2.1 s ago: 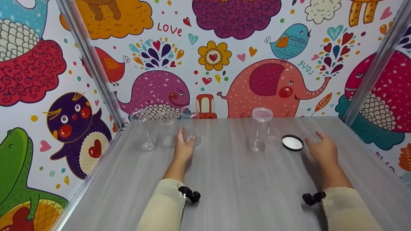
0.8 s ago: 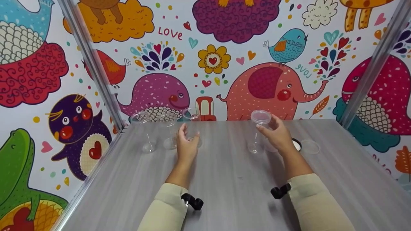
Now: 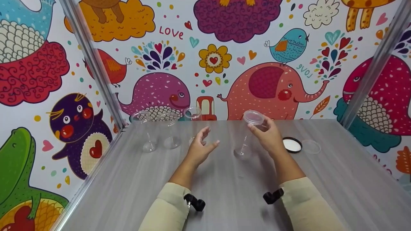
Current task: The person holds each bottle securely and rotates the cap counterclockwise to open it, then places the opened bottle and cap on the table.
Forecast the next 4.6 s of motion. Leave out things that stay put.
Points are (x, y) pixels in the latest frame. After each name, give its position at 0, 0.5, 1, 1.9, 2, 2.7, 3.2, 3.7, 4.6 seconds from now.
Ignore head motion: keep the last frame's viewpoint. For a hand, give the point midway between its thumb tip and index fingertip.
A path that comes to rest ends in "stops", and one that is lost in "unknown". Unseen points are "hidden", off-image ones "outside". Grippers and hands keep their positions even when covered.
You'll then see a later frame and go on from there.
clear plastic bottle: (247, 138) (232, 138) (222, 139) (224, 139) (224, 139) (229, 141) stops
clear plastic screw cap: (254, 117) (241, 118) (231, 120) (233, 121) (233, 121) (241, 127) stops
left hand: (214, 136) (222, 142) (225, 143) (225, 140) (225, 140) (228, 146) stops
right hand: (254, 123) (241, 125) (230, 127) (233, 127) (233, 127) (234, 127) (237, 130) (235, 127) (238, 128)

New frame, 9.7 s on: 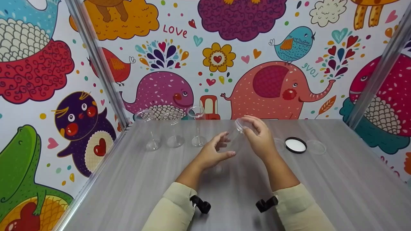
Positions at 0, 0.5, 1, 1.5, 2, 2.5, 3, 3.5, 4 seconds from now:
clear plastic bottle: (231, 140) (231, 140) (230, 139) (226, 137) (225, 140) (223, 137) (221, 130) stops
clear plastic screw cap: (245, 125) (245, 126) (248, 124) (255, 126) (265, 133) (287, 143) (305, 156) (308, 161) (309, 161)
left hand: (232, 145) (232, 145) (230, 144) (226, 142) (223, 142) (220, 141) (217, 138) stops
right hand: (243, 126) (241, 126) (244, 123) (254, 124) (267, 130) (289, 139) (304, 152) (312, 163) (312, 163)

